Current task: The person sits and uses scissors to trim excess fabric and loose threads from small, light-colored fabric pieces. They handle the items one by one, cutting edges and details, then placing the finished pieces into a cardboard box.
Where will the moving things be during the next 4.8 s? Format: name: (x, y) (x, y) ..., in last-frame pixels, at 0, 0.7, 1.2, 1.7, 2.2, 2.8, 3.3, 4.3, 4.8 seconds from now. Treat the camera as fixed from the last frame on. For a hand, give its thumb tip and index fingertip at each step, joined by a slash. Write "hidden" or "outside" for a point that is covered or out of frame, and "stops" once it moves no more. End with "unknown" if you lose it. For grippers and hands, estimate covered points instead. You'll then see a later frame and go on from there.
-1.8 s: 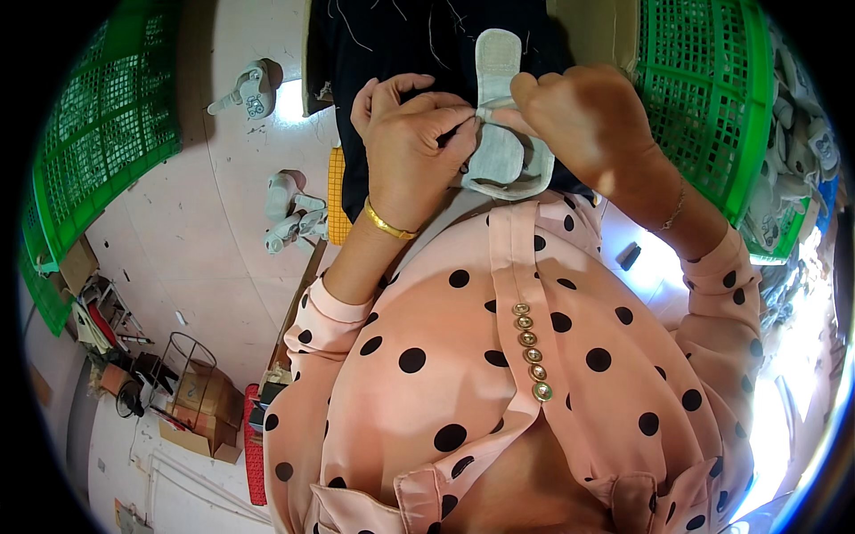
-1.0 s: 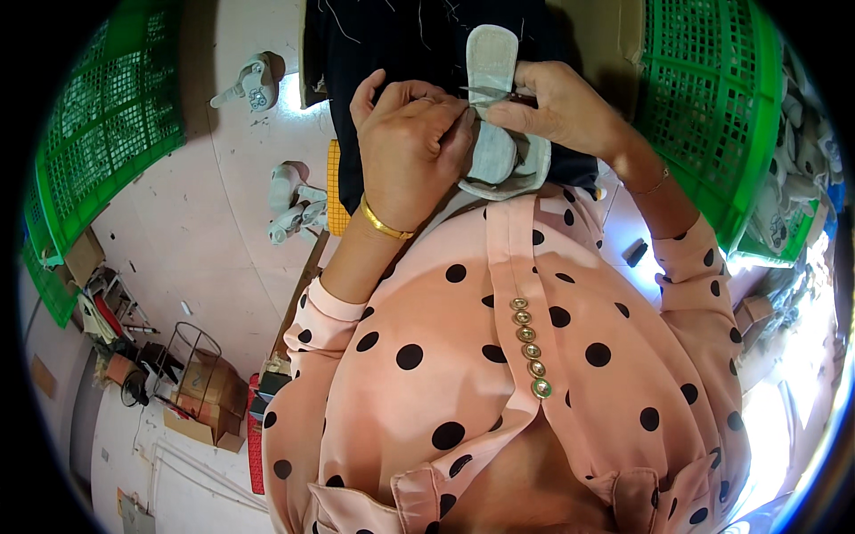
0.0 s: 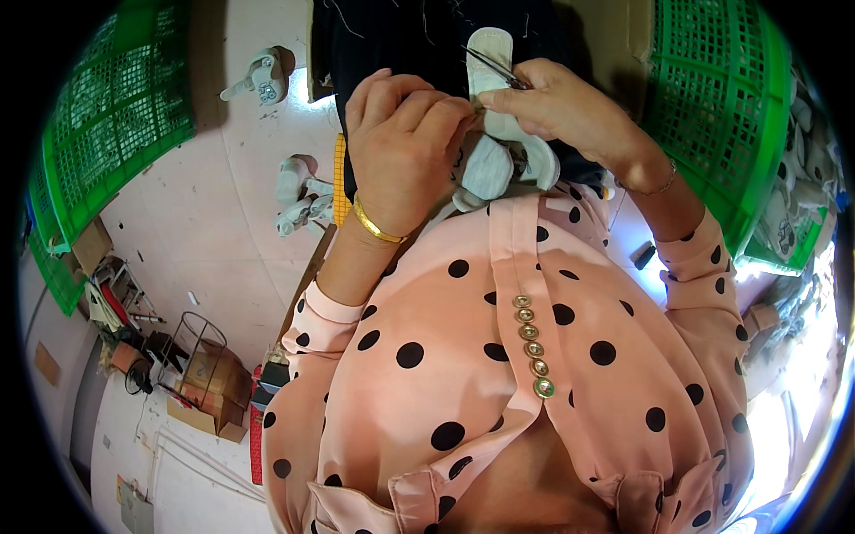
light grey fabric shoe upper with strap: (502, 150) (502, 153) (490, 154) (520, 146) (533, 142) (534, 143) (519, 143) (528, 134) (527, 137)
small metal thread scissors: (502, 71) (528, 85) (537, 79) (585, 84) (577, 84) (573, 89) (530, 108) (539, 91) (536, 91)
left hand: (466, 119)/(461, 111) (490, 165)/(458, 101) (448, 127)/(460, 87) (495, 116)/(497, 104) (495, 118)/(499, 114) (514, 119)/(507, 104) (488, 115)/(475, 113) (499, 105)/(494, 88) (502, 107)/(496, 91)
right hand: (479, 102)/(493, 117) (494, 106)/(493, 110) (495, 105)/(478, 121) (544, 92)/(541, 115) (542, 90)/(535, 104) (541, 96)/(549, 102) (530, 127)/(577, 116) (541, 105)/(587, 104) (538, 104)/(582, 100)

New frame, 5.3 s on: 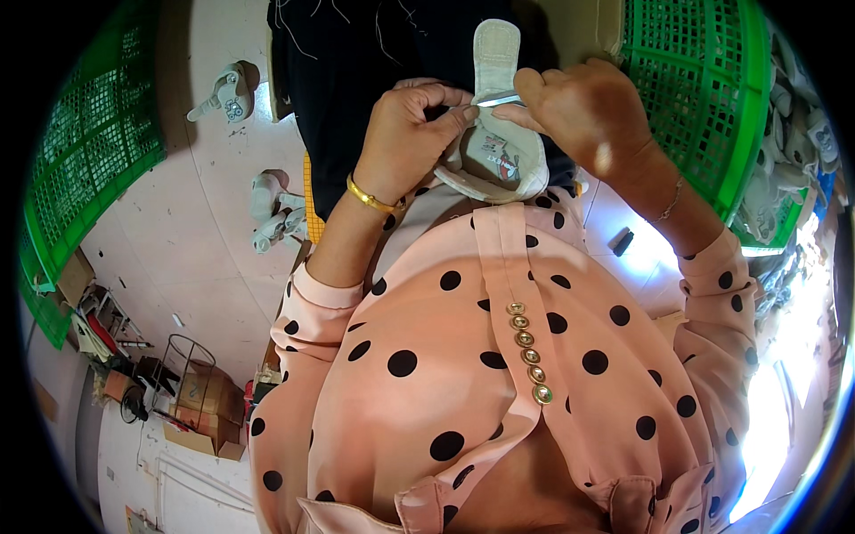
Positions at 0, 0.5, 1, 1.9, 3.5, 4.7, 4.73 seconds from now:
light grey fabric shoe upper with strap: (497, 144) (498, 147) (499, 144) (498, 139) (440, 111) (478, 129) (468, 134)
small metal thread scissors: (504, 99) (503, 102) (522, 78) (549, 67) (521, 53) (531, 79) (533, 80)
left hand: (473, 114)/(466, 105) (473, 118)/(469, 109) (473, 118)/(464, 107) (478, 119)/(467, 110) (404, 46)/(404, 103) (444, 118)/(432, 109) (417, 104)/(401, 98)
right hand: (507, 112)/(551, 103) (504, 113)/(547, 105) (494, 91)/(503, 91) (510, 73)/(512, 75) (504, 85)/(598, 52) (502, 91)/(497, 71) (503, 92)/(497, 71)

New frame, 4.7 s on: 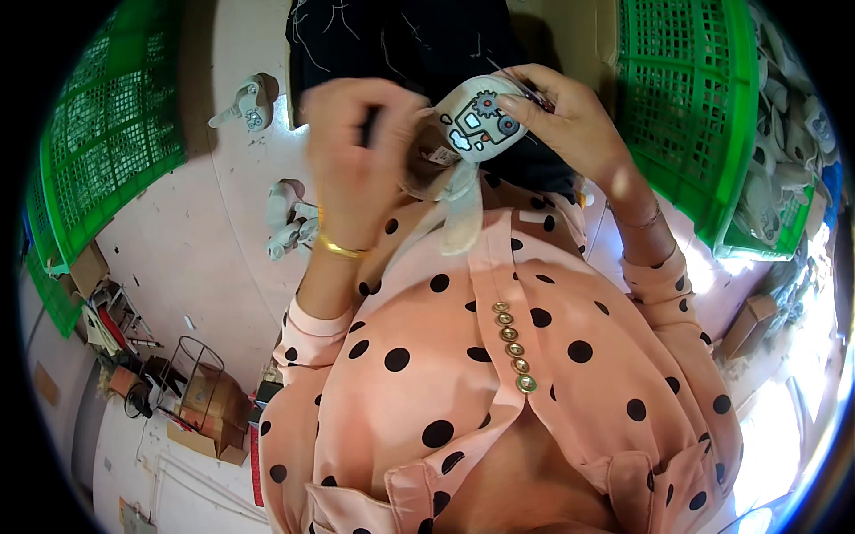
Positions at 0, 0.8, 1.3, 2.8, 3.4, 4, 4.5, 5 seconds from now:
light grey fabric shoe upper with strap: (468, 140) (465, 165) (472, 202) (465, 214) (466, 214) (470, 199) (459, 163) (458, 132)
small metal thread scissors: (526, 88) (541, 100) (489, 126) (480, 155) (467, 163) (482, 130) (488, 89) (512, 85)
left hand: (417, 111)/(402, 105) (418, 144)/(428, 141) (441, 173)/(449, 167) (432, 172)/(444, 161) (434, 174)/(445, 165) (433, 164)/(442, 166) (418, 114)/(429, 112) (434, 159)/(436, 133)
right hand: (497, 100)/(494, 82) (529, 111)/(524, 74) (465, 149)/(492, 145) (474, 174)/(525, 156) (470, 169)/(456, 146) (477, 144)/(478, 124) (466, 114)/(488, 101) (480, 97)/(497, 104)

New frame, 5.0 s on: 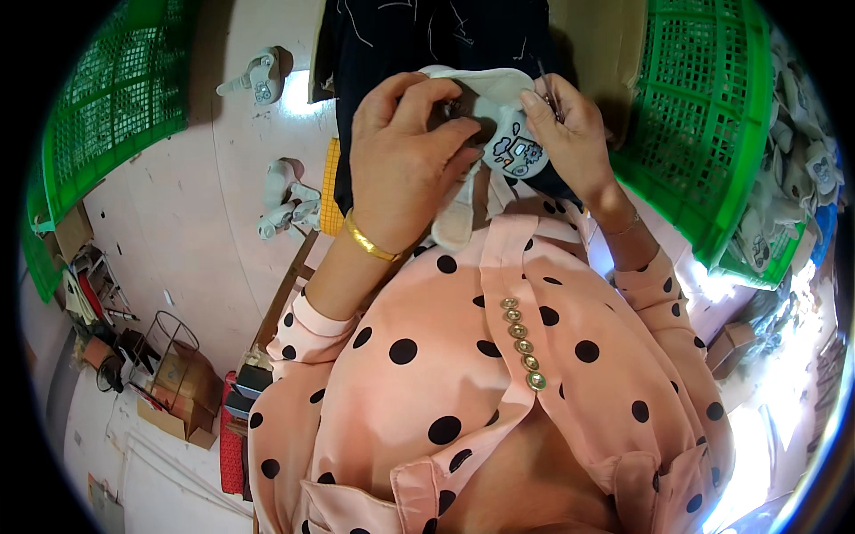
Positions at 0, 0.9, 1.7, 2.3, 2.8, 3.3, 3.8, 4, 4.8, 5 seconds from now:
light grey fabric shoe upper with strap: (492, 127) (481, 114) (489, 165) (482, 151) (468, 165) (483, 149) (499, 161) (508, 158) (511, 163) (510, 166)
small metal thread scissors: (549, 91) (571, 97) (518, 102) (501, 101) (514, 95) (569, 105) (552, 105) (553, 103) (544, 87) (543, 89)
left hand: (465, 150)/(474, 124) (345, 93)/(338, 83) (484, 121)/(467, 111) (477, 120)/(478, 109) (486, 122)/(476, 119) (493, 114)/(488, 106) (502, 117)/(501, 111) (507, 116)/(510, 110) stops
right hand: (517, 97)/(530, 106) (535, 100)/(549, 118) (518, 122)/(545, 120) (503, 124)/(524, 117) (513, 115)/(528, 113) (556, 120)/(599, 126) (603, 120)/(601, 123) (601, 120)/(599, 123) (582, 115)/(580, 117) (580, 117)/(585, 120)

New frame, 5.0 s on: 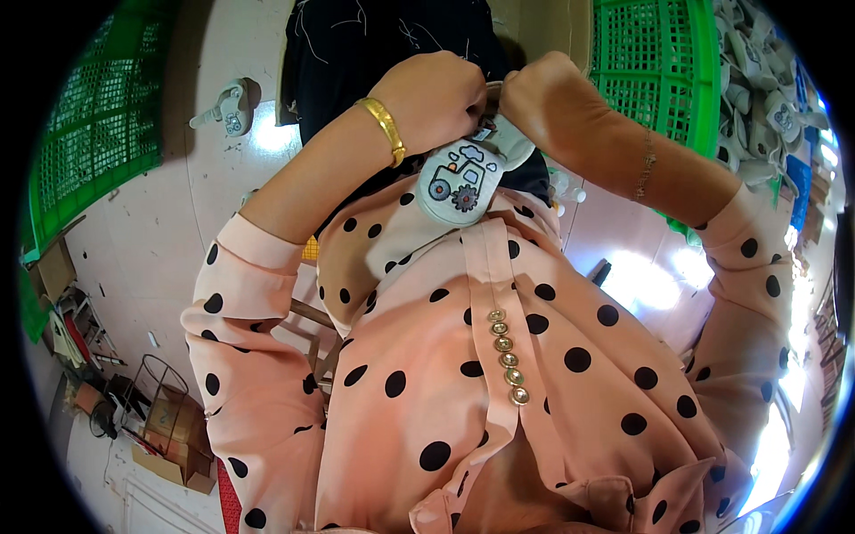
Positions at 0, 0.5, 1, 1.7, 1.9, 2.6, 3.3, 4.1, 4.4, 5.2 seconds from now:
light grey fabric shoe upper with strap: (470, 163) (469, 138) (478, 117) (442, 121) (435, 130) (436, 131) (460, 131) (461, 130) (455, 125) (452, 107)
small metal thread scissors: (494, 88) (534, 121) (502, 132) (495, 139) (500, 136) (501, 116) (495, 170) (495, 169) (518, 138) (504, 129)
left hand: (464, 116)/(464, 113) (397, 65)/(397, 49) (453, 174)/(469, 153) (437, 179)/(451, 163) (425, 195)/(431, 182) (428, 202)/(436, 187) (447, 196)/(452, 188) (450, 197)/(455, 186) (453, 186)/(458, 175) (459, 129)/(458, 111)
right hand: (533, 110)/(538, 111) (515, 136)/(513, 149) (503, 151)/(517, 149) (480, 150)/(491, 149) (483, 150)/(481, 146) (484, 138)/(493, 139) (493, 171)/(540, 181) (488, 168)/(528, 178) (492, 148)/(524, 144) (484, 133)/(499, 135)

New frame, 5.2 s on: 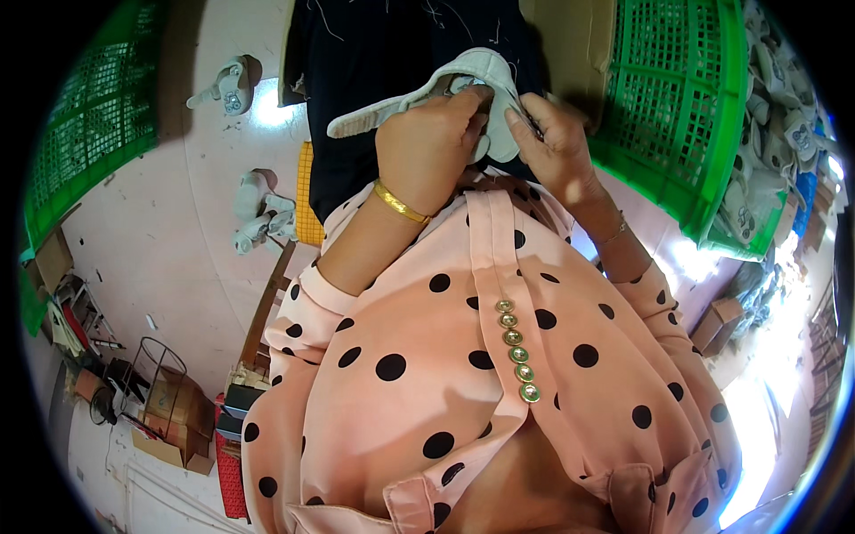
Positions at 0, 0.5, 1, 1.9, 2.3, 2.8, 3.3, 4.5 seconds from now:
light grey fabric shoe upper with strap: (476, 91) (477, 89) (544, 78) hidden hidden hidden hidden hidden
light grey fabric shoe upper with strap: (230, 87) (230, 87) (230, 87) (230, 87) (230, 83) (263, 80) (229, 255) (524, 158)
small metal thread scissors: (528, 117) (524, 114) (605, 94) outside outside outside outside (571, 126)
left hand: (482, 114)/(483, 96) (479, 105)/(474, 103) (290, 81)/(270, 50) (229, 103)/(243, 103) (259, 91)/(247, 81) (282, 73)/(280, 80) (312, 195)/(329, 144) (501, 178)/(496, 106)
right hand: (507, 121)/(522, 123) (502, 118)/(517, 125) (587, 90)/(585, 102) outside outside outside outside (537, 136)/(511, 158)

